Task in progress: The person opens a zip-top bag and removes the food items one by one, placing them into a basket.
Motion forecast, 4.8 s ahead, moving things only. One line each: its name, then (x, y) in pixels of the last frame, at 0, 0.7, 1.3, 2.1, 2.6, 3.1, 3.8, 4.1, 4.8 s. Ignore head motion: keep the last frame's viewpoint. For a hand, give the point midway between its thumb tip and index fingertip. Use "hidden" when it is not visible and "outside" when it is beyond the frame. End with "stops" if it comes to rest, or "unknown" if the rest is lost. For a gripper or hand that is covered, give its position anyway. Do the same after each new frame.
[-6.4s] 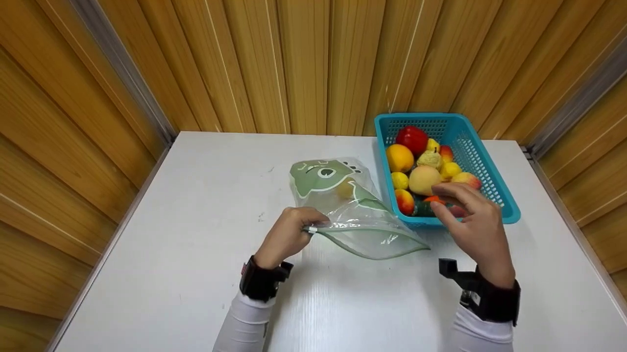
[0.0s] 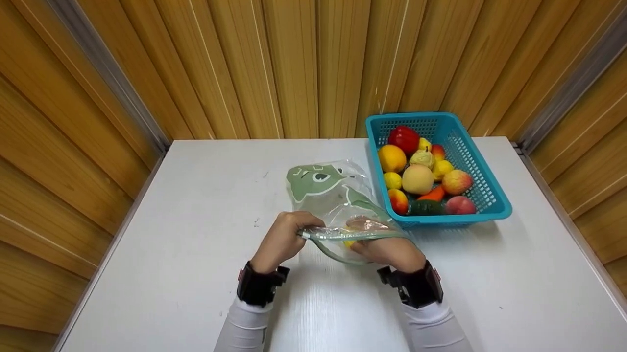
clear zip-top bag with green cartoon print: (338, 206) (339, 206) (335, 205) (336, 205) (335, 205) (334, 205) (334, 204) (332, 196) (326, 183)
yellow lemon: (352, 239) (357, 244) (370, 249) (411, 205) (416, 189) (414, 190) (395, 180) stops
left hand: (318, 235) (319, 235) (320, 235) (319, 235) (319, 234) (318, 234) (316, 234) (309, 224) (282, 195)
right hand: (358, 241) (356, 248) (367, 250) (415, 206) (421, 189) (421, 189) (418, 193) (413, 193) (390, 201)

